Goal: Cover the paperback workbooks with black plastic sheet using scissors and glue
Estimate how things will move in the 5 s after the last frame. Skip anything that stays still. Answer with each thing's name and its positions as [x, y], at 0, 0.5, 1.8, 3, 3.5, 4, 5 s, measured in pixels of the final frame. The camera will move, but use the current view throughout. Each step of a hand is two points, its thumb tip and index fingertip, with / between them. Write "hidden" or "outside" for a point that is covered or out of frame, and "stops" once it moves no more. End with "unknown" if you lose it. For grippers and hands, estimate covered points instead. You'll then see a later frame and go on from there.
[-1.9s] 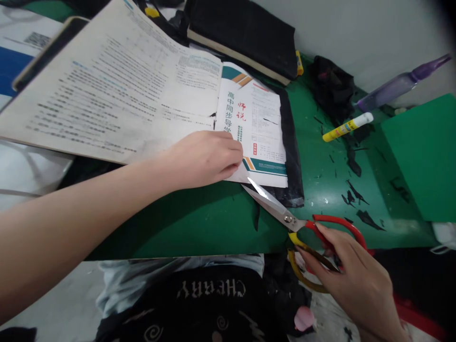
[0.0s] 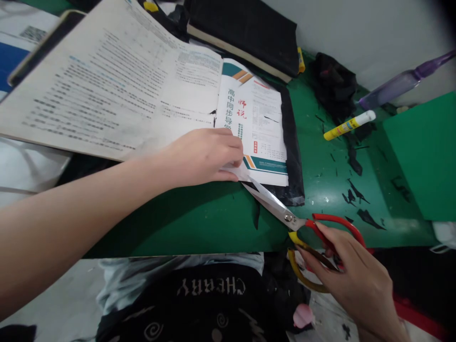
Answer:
scissors with red and yellow handles: [296, 223] [296, 222] [295, 222] hidden [349, 188] [335, 170] [349, 172]
left hand: [239, 177]/[234, 168] [239, 176]/[235, 168] [240, 176]/[235, 168] [240, 175]/[235, 168] [241, 169]/[236, 169] [241, 164]/[235, 168] [239, 164]/[236, 170]

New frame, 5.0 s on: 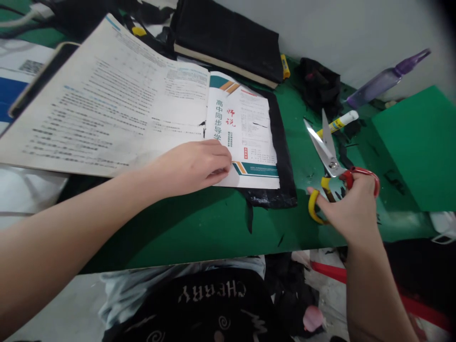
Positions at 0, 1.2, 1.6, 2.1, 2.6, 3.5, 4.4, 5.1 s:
scissors with red and yellow handles: [336, 171] [287, 205] [288, 204] [289, 205] [291, 206] [291, 205] [299, 206] [326, 173]
left hand: [227, 172]/[226, 177] [219, 167]/[220, 166] [218, 167]/[221, 165] [218, 168]/[219, 166] [219, 166]/[220, 166] [219, 166]/[220, 166] [219, 167]/[220, 166] [224, 166]/[221, 166]
right hand: [309, 191]/[336, 180] [297, 218]/[301, 200] [298, 216]/[302, 201] [298, 215]/[303, 202] [301, 218]/[305, 203] [303, 214]/[306, 202] [312, 212]/[313, 205] [324, 187]/[333, 183]

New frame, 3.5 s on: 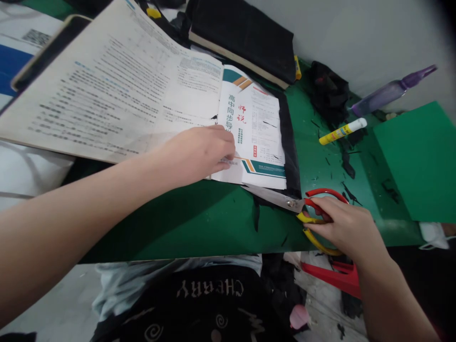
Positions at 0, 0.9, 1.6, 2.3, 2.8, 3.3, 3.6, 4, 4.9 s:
scissors with red and yellow handles: [296, 206] [304, 208] [330, 177] [336, 176] stops
left hand: [231, 161]/[230, 162] [231, 163]/[230, 162] [236, 162]/[231, 162] [236, 164]/[233, 163] [255, 198]/[259, 186] [260, 189]/[262, 187] [259, 187]/[261, 186] [258, 190]/[258, 191] [261, 189]/[262, 187]
right hand: [307, 216]/[311, 205] [317, 215]/[318, 208] [327, 191]/[336, 188] [318, 145]/[312, 138] [311, 165]/[306, 168] [312, 163]/[309, 166] [308, 180]/[301, 179] [309, 174]/[303, 172] [326, 199]/[310, 192]

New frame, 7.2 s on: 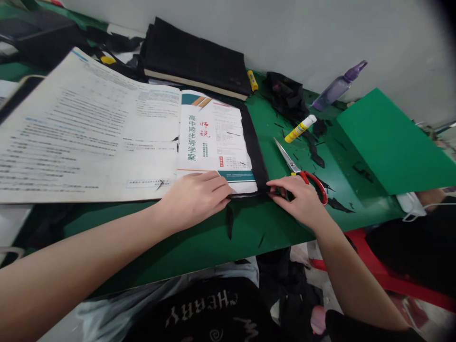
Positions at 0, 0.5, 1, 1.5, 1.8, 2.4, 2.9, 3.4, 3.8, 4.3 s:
left hand: [228, 196]/[229, 193] [221, 187]/[229, 179] [223, 187]/[231, 180] [230, 196]/[226, 191] [227, 188]/[222, 191] [223, 186]/[222, 189] [224, 185]/[221, 188] [224, 183]/[220, 187] [224, 183]/[221, 184] [222, 183]/[228, 178]
right hand: [272, 194]/[268, 189] [267, 187]/[266, 186] [267, 185]/[268, 185] [271, 186]/[270, 185] [268, 183]/[268, 182] [271, 181]/[272, 182] [267, 177]/[268, 179] [265, 178]/[269, 182] [261, 178]/[270, 178] [275, 183]/[278, 165]

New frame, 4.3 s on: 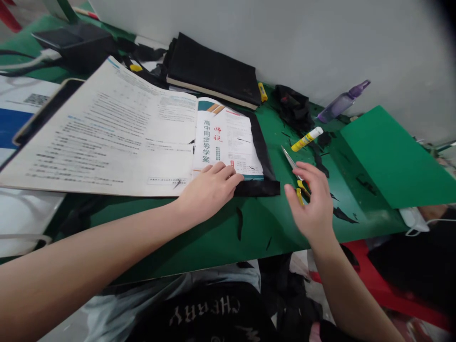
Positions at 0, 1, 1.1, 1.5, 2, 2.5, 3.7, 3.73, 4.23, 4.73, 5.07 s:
left hand: [234, 185]/[238, 181] [247, 228]/[257, 199] [246, 229]/[256, 199] [246, 228]/[255, 197] [243, 218]/[249, 193] [240, 209]/[244, 193] [232, 190]/[234, 178] [231, 188]/[234, 176] [231, 188]/[227, 191] [236, 199]/[233, 207] [235, 201]/[227, 204]
right hand: [284, 188]/[287, 171] [261, 215]/[270, 178] [260, 214]/[270, 177] [268, 220]/[282, 178] [254, 218]/[258, 186] [259, 215]/[269, 183] [273, 206]/[282, 179] [275, 202]/[286, 175] [263, 154]/[263, 132] [281, 144]/[286, 126] [298, 140]/[315, 119]

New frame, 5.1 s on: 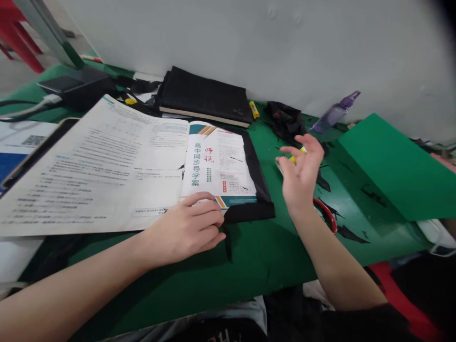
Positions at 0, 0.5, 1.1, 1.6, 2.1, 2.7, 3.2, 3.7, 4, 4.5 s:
paperback workbook with black plastic cover: [149, 170] [148, 171] [142, 174] [149, 168] [131, 167] [134, 168] [177, 169] [188, 175] [186, 176] [183, 172]
left hand: [224, 232]/[215, 235] [223, 228]/[228, 230] [229, 228]/[247, 219] [164, 208]/[170, 166] outside [15, 201]/[20, 204] [133, 201]/[133, 197] [124, 227]/[110, 206] [144, 238]/[139, 204] [123, 238]/[153, 223]

